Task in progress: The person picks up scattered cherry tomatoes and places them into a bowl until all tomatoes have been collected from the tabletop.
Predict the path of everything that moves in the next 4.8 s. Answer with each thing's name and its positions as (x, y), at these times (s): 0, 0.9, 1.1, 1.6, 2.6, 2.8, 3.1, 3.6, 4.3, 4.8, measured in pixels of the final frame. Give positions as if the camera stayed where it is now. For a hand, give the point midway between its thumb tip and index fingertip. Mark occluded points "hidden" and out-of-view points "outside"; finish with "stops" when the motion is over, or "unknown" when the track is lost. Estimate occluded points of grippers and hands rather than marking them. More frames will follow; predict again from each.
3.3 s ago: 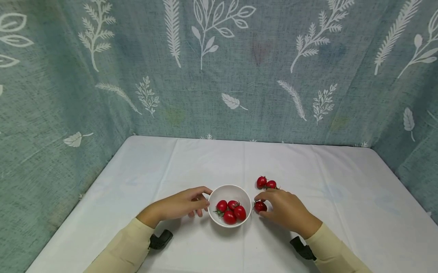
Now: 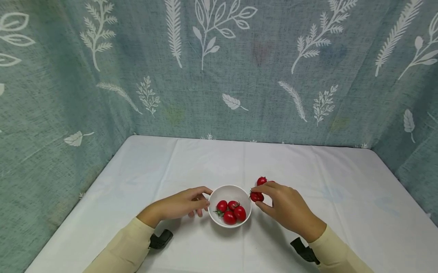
red cherry tomato: (257, 196) (240, 199) (235, 202) (230, 205) (226, 207) stops
right hand: (246, 198) (230, 200) (225, 202) (219, 206) (221, 205) (227, 203) (242, 202) (264, 205) (276, 208) (275, 209)

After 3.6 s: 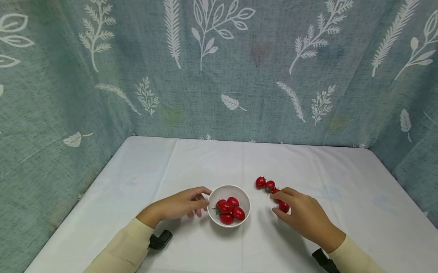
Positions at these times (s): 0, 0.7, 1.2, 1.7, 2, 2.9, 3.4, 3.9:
red cherry tomato: (284, 206) (284, 206) (284, 207) (284, 208) (285, 207) (274, 202) (258, 198) (245, 198)
right hand: (263, 205) (275, 207) (274, 208) (274, 210) (275, 210) (263, 204) (248, 201) (236, 200)

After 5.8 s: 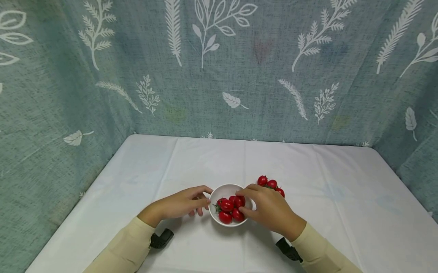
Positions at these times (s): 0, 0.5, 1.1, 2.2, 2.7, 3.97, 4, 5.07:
red cherry tomato: (281, 193) (281, 193) (281, 193) (281, 193) (279, 193) (281, 191) (281, 191) (266, 189)
right hand: (230, 202) (236, 196) (247, 188) (265, 182) (267, 189) (270, 193) (270, 193) (254, 192)

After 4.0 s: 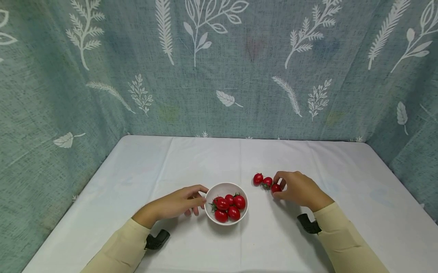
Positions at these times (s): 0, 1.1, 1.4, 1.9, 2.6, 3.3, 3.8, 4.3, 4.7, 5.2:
red cherry tomato: (276, 189) (261, 187) (254, 188) (243, 196) (240, 202) (238, 204) (237, 206) stops
right hand: (265, 191) (249, 190) (243, 190) (233, 199) (229, 203) (227, 205) (227, 205) (232, 199) (243, 189) (251, 185)

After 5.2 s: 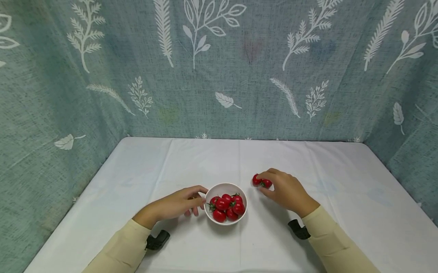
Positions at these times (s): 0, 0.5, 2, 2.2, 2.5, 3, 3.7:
red cherry tomato: (267, 183) (267, 182) (264, 188) (263, 186) (260, 185) (249, 187) (240, 195)
right hand: (250, 185) (256, 184) (255, 189) (253, 188) (250, 187) (239, 189) (230, 195)

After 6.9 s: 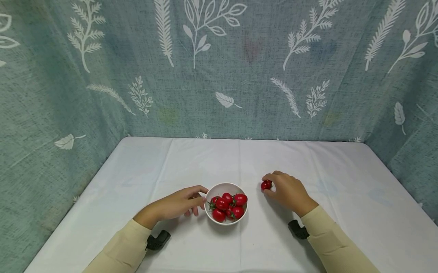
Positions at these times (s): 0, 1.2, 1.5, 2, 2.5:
red cherry tomato: (266, 185) (244, 187) (238, 190) (233, 195) (232, 197)
right hand: (256, 186) (234, 189) (227, 191) (222, 195) (222, 198)

